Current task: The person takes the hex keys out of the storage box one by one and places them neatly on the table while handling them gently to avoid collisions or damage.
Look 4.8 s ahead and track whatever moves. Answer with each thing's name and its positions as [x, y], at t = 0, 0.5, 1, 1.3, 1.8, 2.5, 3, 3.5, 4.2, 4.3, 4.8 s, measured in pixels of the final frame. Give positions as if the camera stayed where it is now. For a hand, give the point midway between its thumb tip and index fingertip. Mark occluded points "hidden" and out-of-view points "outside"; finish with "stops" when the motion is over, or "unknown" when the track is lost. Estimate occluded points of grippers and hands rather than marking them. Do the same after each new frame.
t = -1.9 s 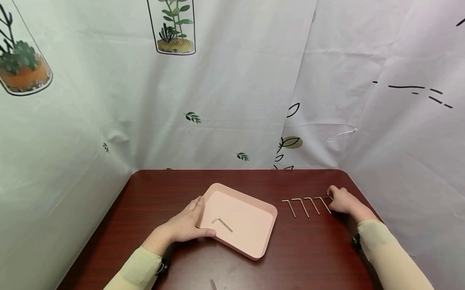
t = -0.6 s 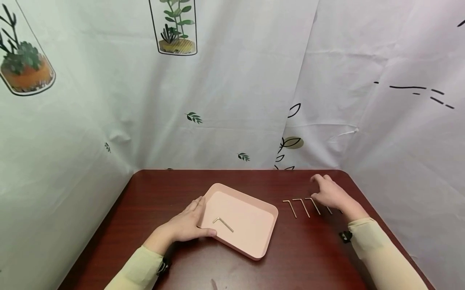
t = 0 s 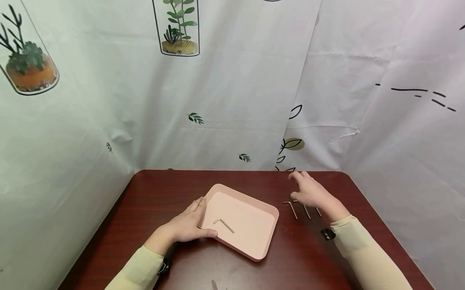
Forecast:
right hand: [291, 188] [279, 188] [268, 189] [262, 191] [253, 194] [243, 197] [235, 200] [228, 205] [221, 209] [220, 209] [218, 213]

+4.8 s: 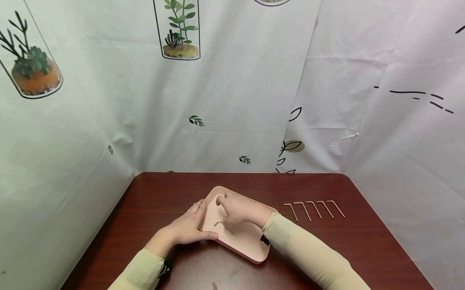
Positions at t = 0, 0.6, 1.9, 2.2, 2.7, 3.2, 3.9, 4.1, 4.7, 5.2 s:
metal hex key: [225, 226] [225, 226] [219, 223] [219, 223] [219, 223] [219, 222] [221, 218] [222, 216] [224, 211] [228, 208]
right hand: [219, 215] [219, 223] [218, 228] [218, 229] [217, 228] [216, 228] [221, 222] [222, 221] [223, 216] [227, 214]

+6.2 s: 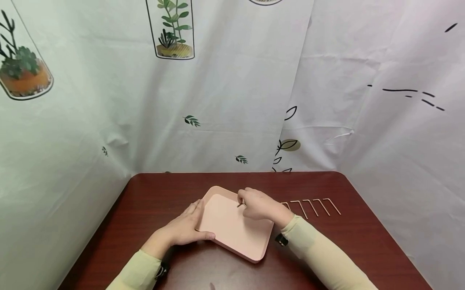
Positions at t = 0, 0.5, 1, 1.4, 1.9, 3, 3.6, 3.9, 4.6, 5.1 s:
metal hex key: [240, 205] [249, 203] [256, 202] [261, 202] [267, 201] [286, 201] [295, 199] [300, 198] [312, 196] [319, 196]
right hand: [241, 210] [250, 209] [255, 208] [258, 208] [268, 208] [287, 205] [296, 205] [301, 203] [314, 201] [321, 202]

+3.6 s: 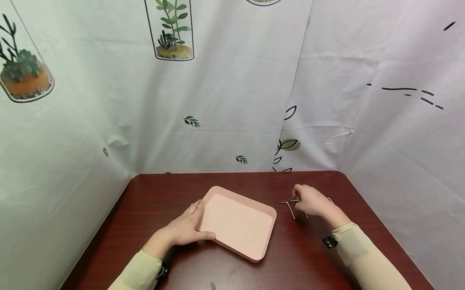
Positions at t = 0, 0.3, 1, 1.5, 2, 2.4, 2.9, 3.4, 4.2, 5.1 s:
metal hex key: [295, 198] [300, 197] [312, 195] [319, 196] [325, 196] [331, 196] [335, 197] [337, 197] stops
right hand: [297, 204] [301, 203] [314, 201] [321, 201] [328, 201] [334, 201] [339, 201] stops

